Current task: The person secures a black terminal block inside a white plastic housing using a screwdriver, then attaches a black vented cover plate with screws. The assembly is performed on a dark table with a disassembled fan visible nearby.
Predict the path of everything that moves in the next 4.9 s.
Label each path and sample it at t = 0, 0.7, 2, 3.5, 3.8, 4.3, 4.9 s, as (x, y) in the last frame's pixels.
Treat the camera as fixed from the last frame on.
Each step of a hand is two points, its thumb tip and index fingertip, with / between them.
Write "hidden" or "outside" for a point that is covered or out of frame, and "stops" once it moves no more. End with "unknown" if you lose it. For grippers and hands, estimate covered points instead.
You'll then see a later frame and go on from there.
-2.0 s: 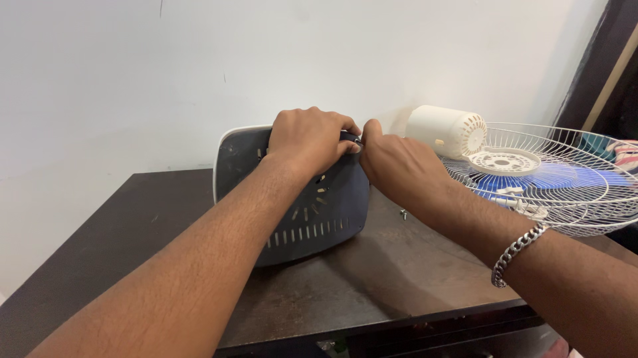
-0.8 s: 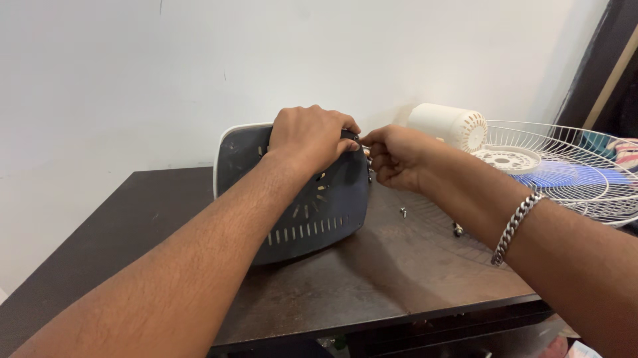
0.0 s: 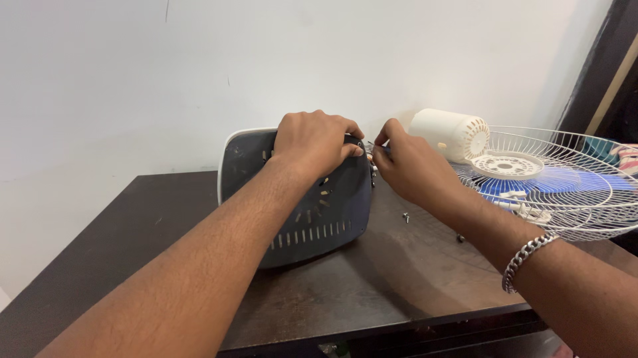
fan base with black vented cover plate: (297, 197) (297, 196) (294, 196) (299, 181) (300, 181) (302, 180) (306, 177)
small screwdriver: (382, 149) (373, 148) hidden (416, 192) (422, 197) (414, 200) (412, 189)
small metal screw: (407, 218) (407, 218) (407, 218) hidden hidden hidden (378, 201)
left hand: (360, 156)/(354, 141) (361, 156)/(353, 140) (354, 154)/(349, 140) (246, 191)/(220, 191) (251, 201)/(229, 198) (255, 212)/(228, 191) (250, 187)/(230, 169)
right hand: (376, 150)/(387, 145) (369, 152)/(379, 143) (365, 142)/(369, 149) (407, 217)/(420, 211) (418, 228)/(431, 217) (412, 228)/(428, 222) (383, 201)/(410, 200)

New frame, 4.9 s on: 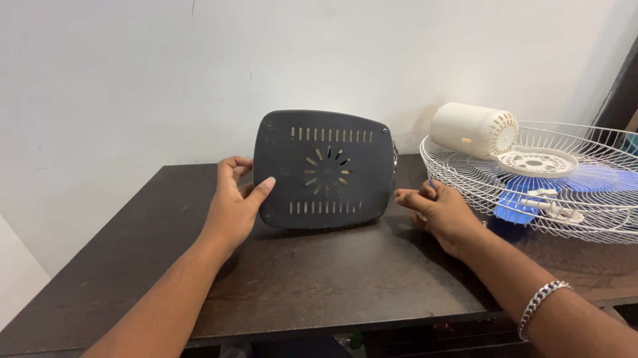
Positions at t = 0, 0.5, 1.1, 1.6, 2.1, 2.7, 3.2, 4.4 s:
small screwdriver: (432, 185) (429, 185) (419, 190) (421, 191) (432, 187) (422, 191) (388, 197) (326, 204)
small metal screw: (397, 196) (395, 203) (389, 209) (388, 209) (396, 199) (386, 206) (357, 216) (299, 227)
left hand: (269, 179)/(250, 161) (271, 159)/(250, 129) (279, 178)/(250, 141) (281, 173)/(255, 135) (284, 176)/(252, 143) (281, 177)/(259, 157) (286, 193)/(270, 175) (298, 194)/(285, 191)
right hand: (401, 196)/(430, 195) (400, 200)/(426, 200) (393, 208)/(408, 209) (392, 209)/(422, 209) (402, 199)/(431, 202) (393, 206)/(422, 211) (362, 218)/(362, 216) (304, 224)/(307, 225)

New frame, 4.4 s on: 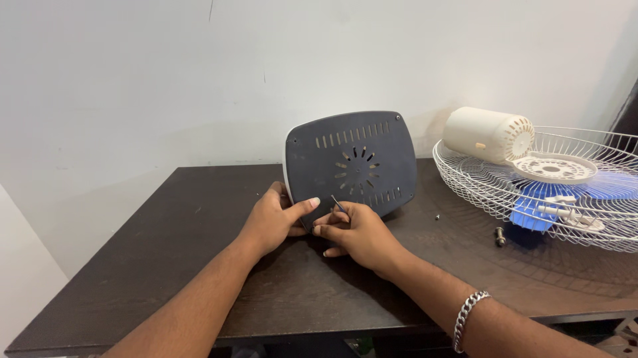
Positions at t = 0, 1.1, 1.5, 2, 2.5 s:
small screwdriver: (341, 207) (348, 201) (347, 201) (356, 201) (338, 227)
left hand: (313, 197)/(299, 193) (319, 196)/(305, 189) (319, 195)/(305, 188) (322, 196)/(306, 186) (322, 196)/(311, 185)
right hand: (319, 227)/(322, 228) (326, 219)/(346, 219) (322, 220)/(343, 223) (358, 198)/(354, 219) (341, 227)/(347, 232)

